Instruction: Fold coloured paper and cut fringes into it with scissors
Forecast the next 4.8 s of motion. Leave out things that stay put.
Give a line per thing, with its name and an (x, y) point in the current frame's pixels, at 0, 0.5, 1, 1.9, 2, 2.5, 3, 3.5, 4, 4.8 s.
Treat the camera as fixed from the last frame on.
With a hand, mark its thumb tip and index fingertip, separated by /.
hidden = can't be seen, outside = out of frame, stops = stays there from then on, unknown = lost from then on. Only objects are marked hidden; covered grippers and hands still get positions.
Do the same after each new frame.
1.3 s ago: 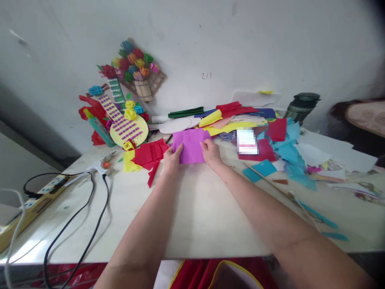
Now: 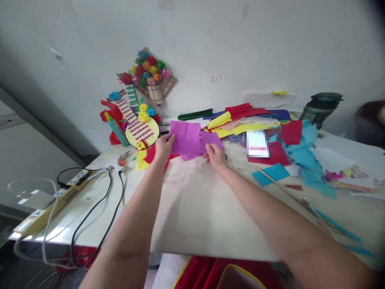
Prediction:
purple paper sheet: (185, 138) (160, 148) (159, 148) (185, 147) (186, 147) (187, 148) stops
left hand: (175, 135)/(173, 142) (154, 146)/(151, 147) (157, 144)/(153, 147) (178, 144)/(178, 142) (178, 144)/(178, 142) (179, 145)/(177, 145) stops
right hand: (207, 144)/(205, 150) (204, 150)/(204, 154) (203, 152)/(202, 154) (201, 151)/(204, 146) (201, 151)/(205, 146) (201, 148)/(205, 141) (204, 146)/(202, 146) (201, 150)/(200, 147) stops

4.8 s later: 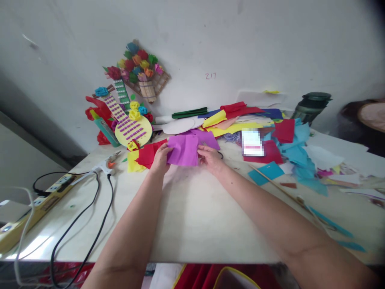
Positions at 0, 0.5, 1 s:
left hand: (174, 148)/(172, 145) (176, 149)/(175, 145) (183, 151)/(182, 147)

